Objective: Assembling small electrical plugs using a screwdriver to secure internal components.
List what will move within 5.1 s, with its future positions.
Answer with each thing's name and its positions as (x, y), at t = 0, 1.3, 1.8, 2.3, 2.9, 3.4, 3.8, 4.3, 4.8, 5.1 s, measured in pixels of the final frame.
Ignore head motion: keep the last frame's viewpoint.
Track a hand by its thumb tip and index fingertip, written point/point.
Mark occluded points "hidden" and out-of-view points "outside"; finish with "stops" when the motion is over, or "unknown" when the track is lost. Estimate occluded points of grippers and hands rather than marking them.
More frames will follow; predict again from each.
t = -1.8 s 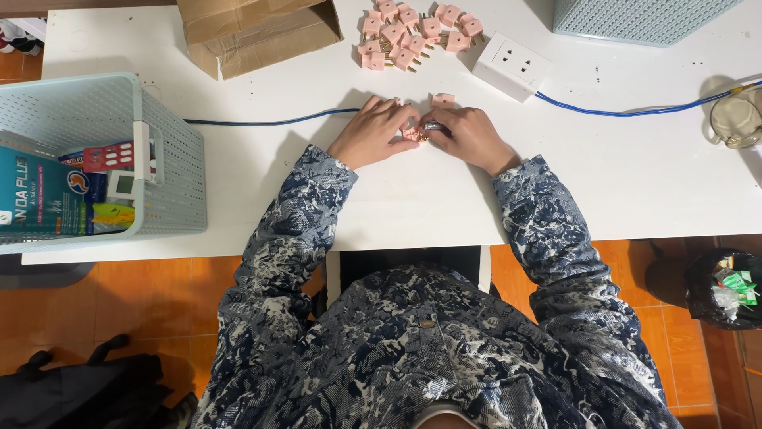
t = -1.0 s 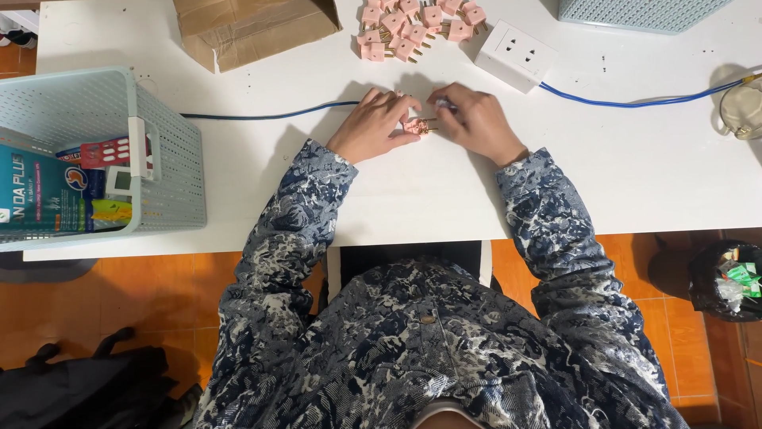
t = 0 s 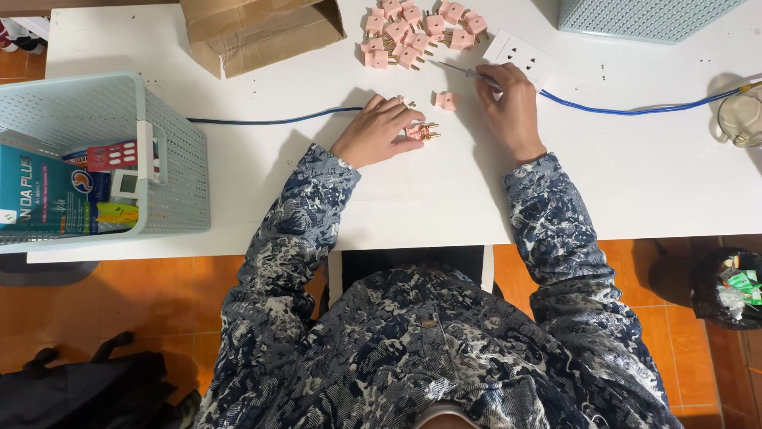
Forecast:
right hand: (481, 81)/(476, 70) (421, 130)/(432, 121) stops

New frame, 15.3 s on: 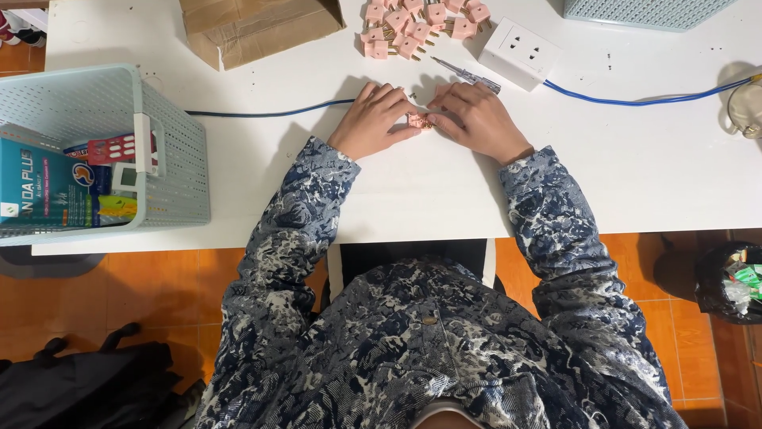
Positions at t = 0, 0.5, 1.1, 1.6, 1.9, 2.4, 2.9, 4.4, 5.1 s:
dark blue cable with stripped ends: (273, 114) (273, 114) (273, 114) (273, 114) (273, 114) (250, 118) (272, 114) (291, 115) (293, 121)
left hand: (418, 132)/(413, 113) (417, 131)/(412, 113) (419, 128)/(407, 115) (416, 128)/(408, 115) (406, 127)/(401, 100) (355, 103)/(342, 106) (397, 98)/(389, 103) (412, 124)/(401, 105) (401, 111)/(401, 112)
right hand: (426, 117)/(435, 107) (426, 118)/(434, 107) (431, 123)/(431, 108) (425, 138)/(428, 112) (428, 136)/(429, 109) (427, 132)/(427, 110) (430, 117)/(428, 95) stops

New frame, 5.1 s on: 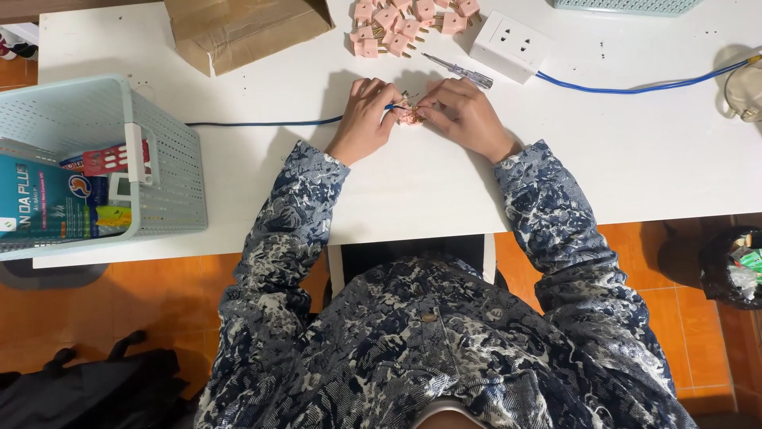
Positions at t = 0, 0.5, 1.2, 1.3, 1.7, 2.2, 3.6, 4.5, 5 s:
brass plug pin: (417, 107) (418, 108) (420, 108) (420, 109) (421, 109) (421, 108) (420, 108) (422, 107) (428, 94)
left hand: (395, 108)/(394, 109) (402, 110)/(401, 110) (404, 112)/(400, 112) (403, 111)/(400, 112) (403, 110)/(397, 113) (403, 109)/(398, 112) (407, 106)/(395, 108) (407, 107)/(391, 106) (386, 91)/(378, 105)
right hand: (419, 115)/(419, 107) (417, 111)/(413, 103) (413, 115)/(415, 106) (414, 115)/(415, 106) (413, 116)/(415, 106) (414, 115)/(415, 106) (413, 117)/(414, 107) (413, 112)/(411, 106) (425, 96)/(424, 91)

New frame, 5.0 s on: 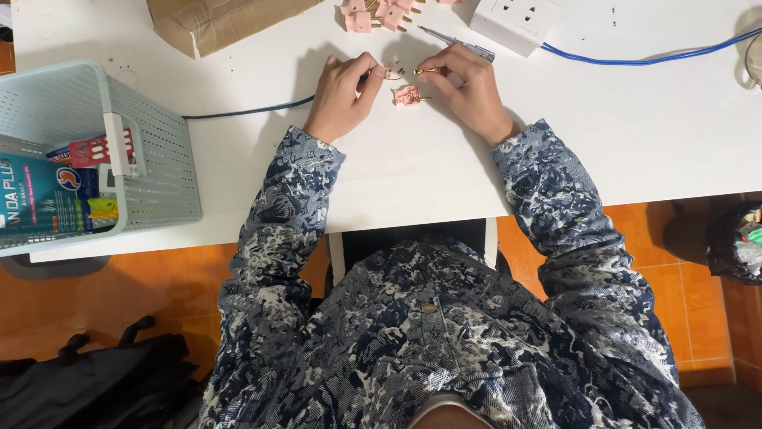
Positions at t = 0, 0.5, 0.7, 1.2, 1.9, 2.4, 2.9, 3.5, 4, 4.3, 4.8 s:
brass plug pin: (425, 72) (425, 71) (425, 71) (425, 72) (421, 78) (420, 81) (418, 86) stops
left hand: (380, 69)/(372, 85) (386, 76)/(374, 92) (388, 76)/(378, 90) (389, 76)/(381, 91) (395, 82)/(385, 96) (395, 86)/(385, 97) (396, 89)/(389, 102) (402, 92)/(397, 94) (402, 107)/(404, 84) (398, 102)/(404, 85) (399, 102)/(400, 97)
right hand: (421, 74)/(421, 68) (421, 74)/(420, 68) (420, 75)/(420, 69) (420, 76)/(420, 68) (420, 77)/(417, 71) (416, 83)/(415, 78) (416, 91)/(414, 85) (413, 94)/(414, 86) (413, 90)/(415, 84) stops

